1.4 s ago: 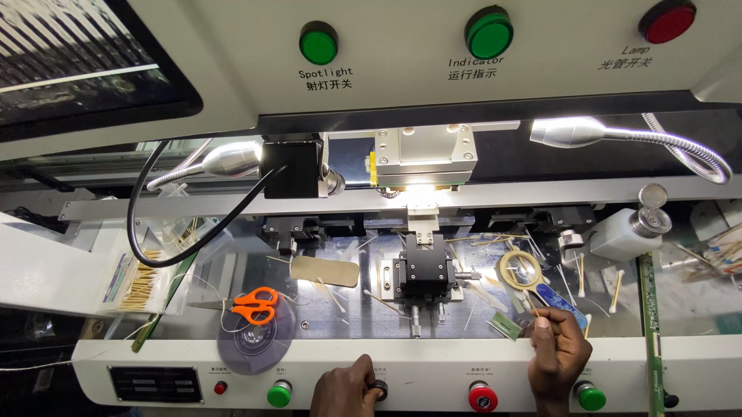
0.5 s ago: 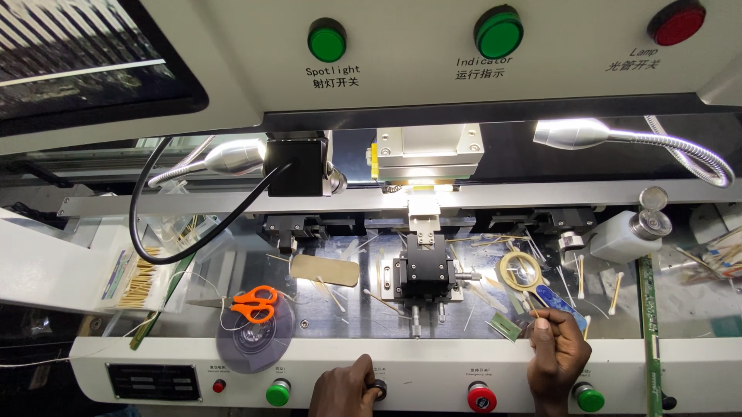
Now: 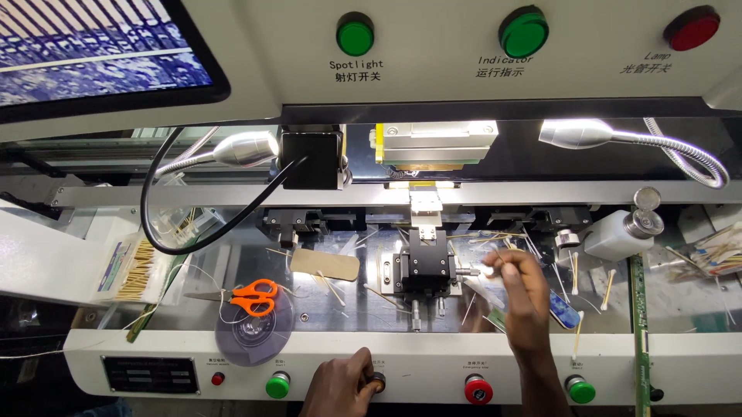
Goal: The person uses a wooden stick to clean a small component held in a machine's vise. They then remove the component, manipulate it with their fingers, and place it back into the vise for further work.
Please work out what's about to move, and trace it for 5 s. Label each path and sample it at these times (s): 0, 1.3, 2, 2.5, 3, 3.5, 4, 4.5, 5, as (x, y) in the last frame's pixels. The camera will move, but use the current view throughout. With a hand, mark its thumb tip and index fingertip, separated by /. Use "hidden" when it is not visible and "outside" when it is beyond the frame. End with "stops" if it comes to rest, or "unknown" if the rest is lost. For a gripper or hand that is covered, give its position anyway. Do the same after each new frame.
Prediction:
wooden cotton swab: (486, 271) (460, 227) (484, 247) (699, 231) (667, 238) (659, 235) (654, 231) (439, 196) (443, 188)
hinged metal clamp plate with flex component: (425, 204) (429, 203) (429, 218) (431, 318) (433, 333) stops
left hand: (375, 387)/(365, 374) (415, 216)/(412, 242) (419, 235)/(410, 255) (416, 301)/(434, 298) (418, 304)/(431, 293) (397, 309)/(407, 295) (358, 332)/(367, 325) stops
right hand: (508, 269)/(494, 264) (471, 237)/(460, 242) (493, 257)/(483, 262) (707, 246)/(699, 230) (669, 244)/(664, 221) (667, 247)/(658, 225) (658, 230)/(650, 218) (436, 190)/(437, 199) (450, 190)/(432, 183)

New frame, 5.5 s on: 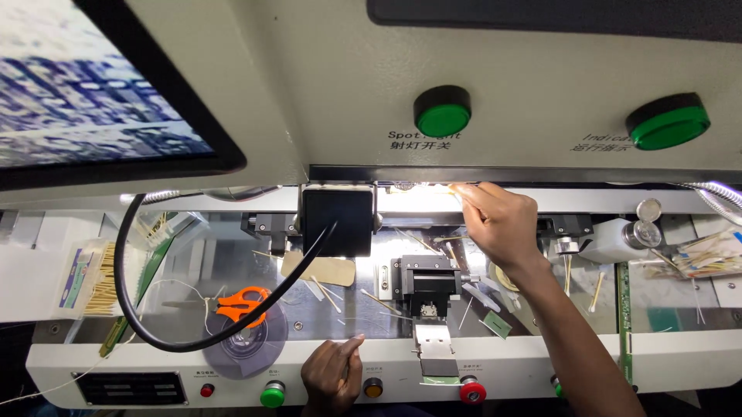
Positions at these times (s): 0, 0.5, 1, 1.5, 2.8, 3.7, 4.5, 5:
wooden cotton swab: (460, 195) (459, 196) (452, 196) (495, 196) (631, 241) (444, 193) (425, 194) (425, 194)
right hand: (476, 200)/(452, 188) (475, 199)/(451, 190) (463, 200)/(444, 186) (509, 203)/(496, 194) (635, 243)/(629, 230) (461, 200)/(441, 190) (438, 205)/(413, 184) (437, 204)/(414, 183)

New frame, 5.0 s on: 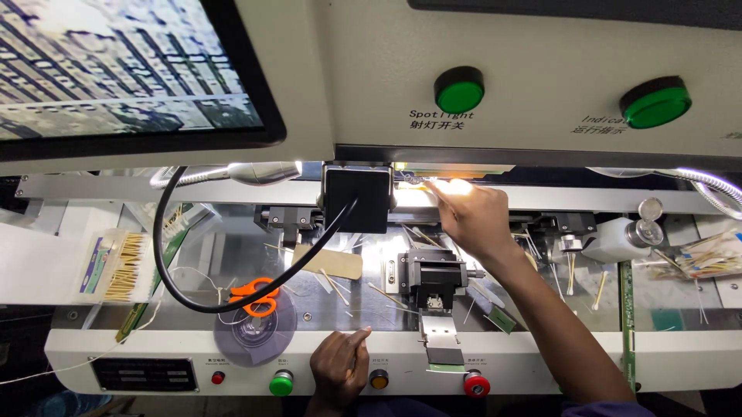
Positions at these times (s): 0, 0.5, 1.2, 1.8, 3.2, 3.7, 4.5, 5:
wooden cotton swab: (432, 189) (438, 190) (440, 187) (590, 206) (670, 244) (669, 240) (472, 201) (437, 189)
right hand: (445, 199)/(423, 178) (449, 194)/(438, 194) (445, 188)/(438, 189) (604, 210)/(586, 209) (674, 248)/(666, 240) (671, 246)/(665, 237) (472, 198)/(465, 205) (445, 191)/(432, 183)

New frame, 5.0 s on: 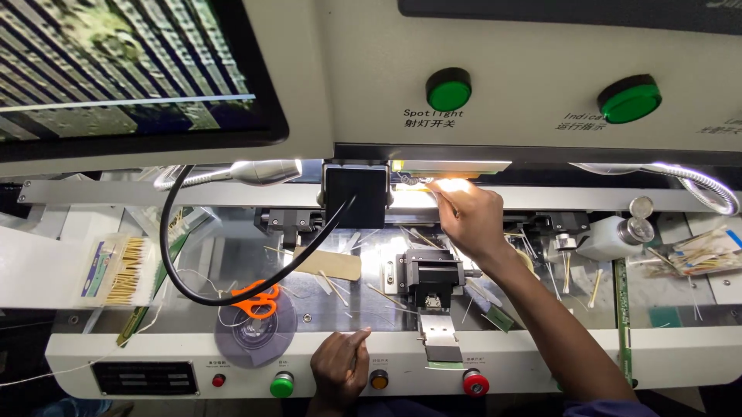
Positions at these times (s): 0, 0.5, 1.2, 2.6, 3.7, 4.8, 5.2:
wooden cotton swab: (434, 190) (431, 191) (461, 191) (467, 189) (605, 229) (672, 247) (589, 229)
right hand: (441, 192)/(428, 185) (435, 191)/(421, 185) (477, 195)/(455, 187) (483, 194)/(460, 183) (610, 232)/(599, 222) (674, 248)/(668, 239) unknown

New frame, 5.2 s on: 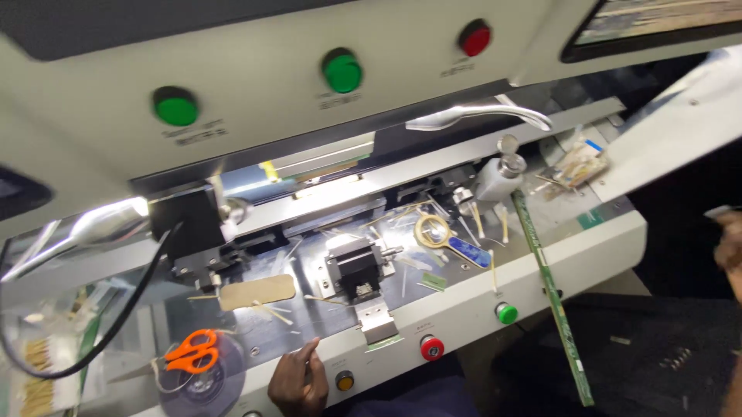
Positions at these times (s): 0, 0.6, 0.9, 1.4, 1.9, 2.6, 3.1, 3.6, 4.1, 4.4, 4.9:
wooden cotton swab: (468, 177) (351, 190) (327, 184) (331, 185) (349, 178) (497, 160) (525, 166) (476, 169) (328, 185) (325, 184) (347, 177)

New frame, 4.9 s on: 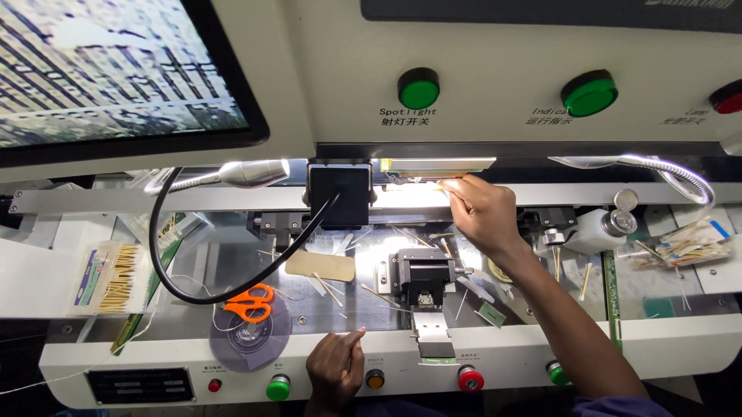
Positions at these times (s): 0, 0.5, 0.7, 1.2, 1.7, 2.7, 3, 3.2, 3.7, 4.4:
wooden cotton swab: (448, 190) (510, 199) (631, 218) (652, 236) outside (421, 187) (432, 187) (443, 185) (462, 191) (530, 286)
left hand: (354, 338)/(364, 331) (354, 337)/(363, 331) (351, 343)/(361, 332) (353, 340)/(362, 331) (354, 338)/(362, 332) (354, 335)/(363, 327) (355, 334)/(363, 328) (354, 335)/(363, 327) (352, 336)/(362, 329) (419, 338)/(418, 313)
right hand: (457, 192)/(439, 185) (516, 199)/(501, 190) (631, 222)/(622, 210) (657, 241)/(651, 229) (738, 317)/(729, 316) (427, 188)/(412, 180) (438, 189)/(424, 180) (453, 191)/(436, 183) (474, 193)/(456, 187) (541, 289)/(537, 285)

